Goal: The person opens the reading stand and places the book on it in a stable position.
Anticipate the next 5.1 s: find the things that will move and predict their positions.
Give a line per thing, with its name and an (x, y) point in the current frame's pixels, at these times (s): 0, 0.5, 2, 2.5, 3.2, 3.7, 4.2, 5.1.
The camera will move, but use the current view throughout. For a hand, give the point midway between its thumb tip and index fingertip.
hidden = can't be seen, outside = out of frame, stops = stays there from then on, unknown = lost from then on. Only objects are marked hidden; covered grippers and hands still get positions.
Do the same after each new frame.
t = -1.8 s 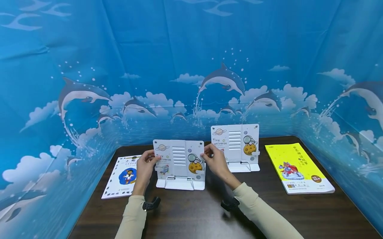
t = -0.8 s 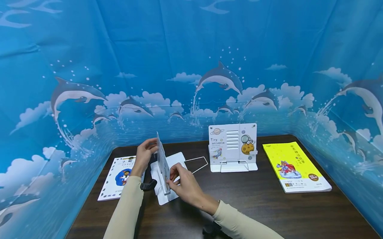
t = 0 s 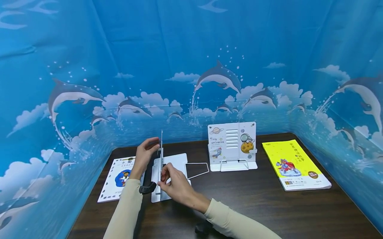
white reading stand with space cartoon: (162, 169) (162, 169) (167, 170) (168, 168) (175, 158) (180, 153) stops
left hand: (154, 141) (152, 161) (156, 176) (150, 171) (146, 150) (152, 140) stops
right hand: (155, 179) (155, 179) (167, 133) (173, 132) (188, 132) (194, 134) (188, 157) (183, 199)

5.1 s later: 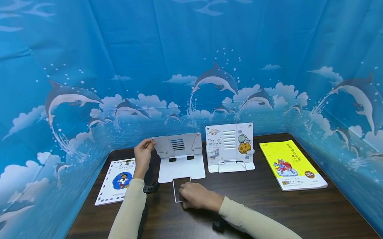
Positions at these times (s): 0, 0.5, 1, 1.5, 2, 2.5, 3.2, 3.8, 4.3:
white reading stand with space cartoon: (179, 155) (179, 155) (179, 155) (178, 155) (178, 157) (179, 158) (179, 158) (177, 160) (173, 161)
left hand: (150, 140) (150, 141) (150, 141) (150, 142) (149, 145) (149, 149) (149, 150) (147, 154) (147, 164)
right hand: (181, 201) (179, 195) (178, 176) (182, 168) (184, 167) (184, 168) (198, 143) (194, 140) (185, 134)

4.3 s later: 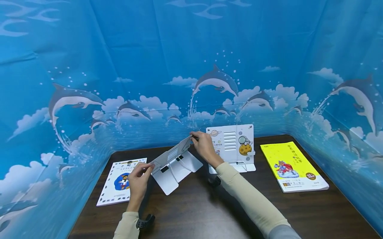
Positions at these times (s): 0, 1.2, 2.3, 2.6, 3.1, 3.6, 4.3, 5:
white reading stand with space cartoon: (174, 162) (176, 168) (176, 166) (176, 166) (175, 166) (177, 161) (178, 154) (178, 154)
left hand: (148, 164) (173, 169) (167, 137) (169, 138) (164, 140) (156, 142) (153, 145) (152, 143)
right hand: (186, 135) (174, 131) (177, 174) (177, 175) (182, 170) (191, 156) (193, 139) (195, 138)

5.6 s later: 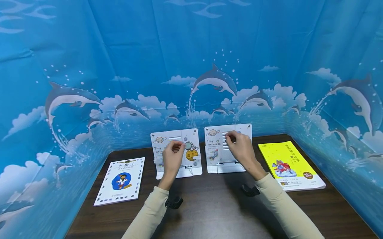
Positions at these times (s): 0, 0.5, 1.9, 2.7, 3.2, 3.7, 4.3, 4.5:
yellow book: (290, 165) (290, 165) (285, 171) (280, 172) (279, 171) (280, 159) (263, 145) (254, 140)
left hand: (179, 144) (217, 156) (253, 177) (258, 178) (259, 179) (253, 170) (241, 152) (233, 147)
right hand: (221, 137) (255, 140) (296, 178) unknown

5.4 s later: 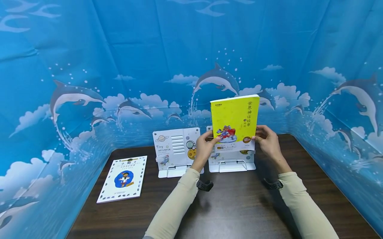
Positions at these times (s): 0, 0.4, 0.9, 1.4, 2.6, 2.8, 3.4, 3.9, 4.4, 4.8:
yellow book: (235, 125) (231, 127) (232, 130) (227, 127) (230, 134) (231, 136) (231, 140) stops
left hand: (215, 135) (212, 136) (212, 138) (210, 137) (209, 142) (209, 144) (209, 145) (208, 145) (187, 149) (153, 158)
right hand: (249, 132) (245, 132) (245, 135) (243, 135) (245, 141) (245, 141) (245, 142) (245, 140) (229, 147) (188, 168)

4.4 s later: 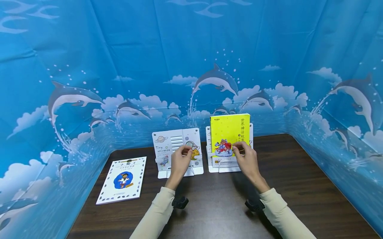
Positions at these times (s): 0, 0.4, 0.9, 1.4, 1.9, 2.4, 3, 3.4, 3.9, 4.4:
white book with blue circle illustration: (123, 179) (123, 179) (123, 179) (124, 180) (126, 180) (128, 175) (134, 165) (143, 155) (159, 142) (170, 134)
left hand: (187, 149) (152, 159) (111, 181) (102, 190) (103, 188) (108, 182) (109, 168) (119, 160) (137, 149) (150, 140)
right hand: (228, 147) (188, 169) (156, 184) (140, 187) (142, 185) (144, 179) (149, 169) (159, 158) (176, 144) (187, 137)

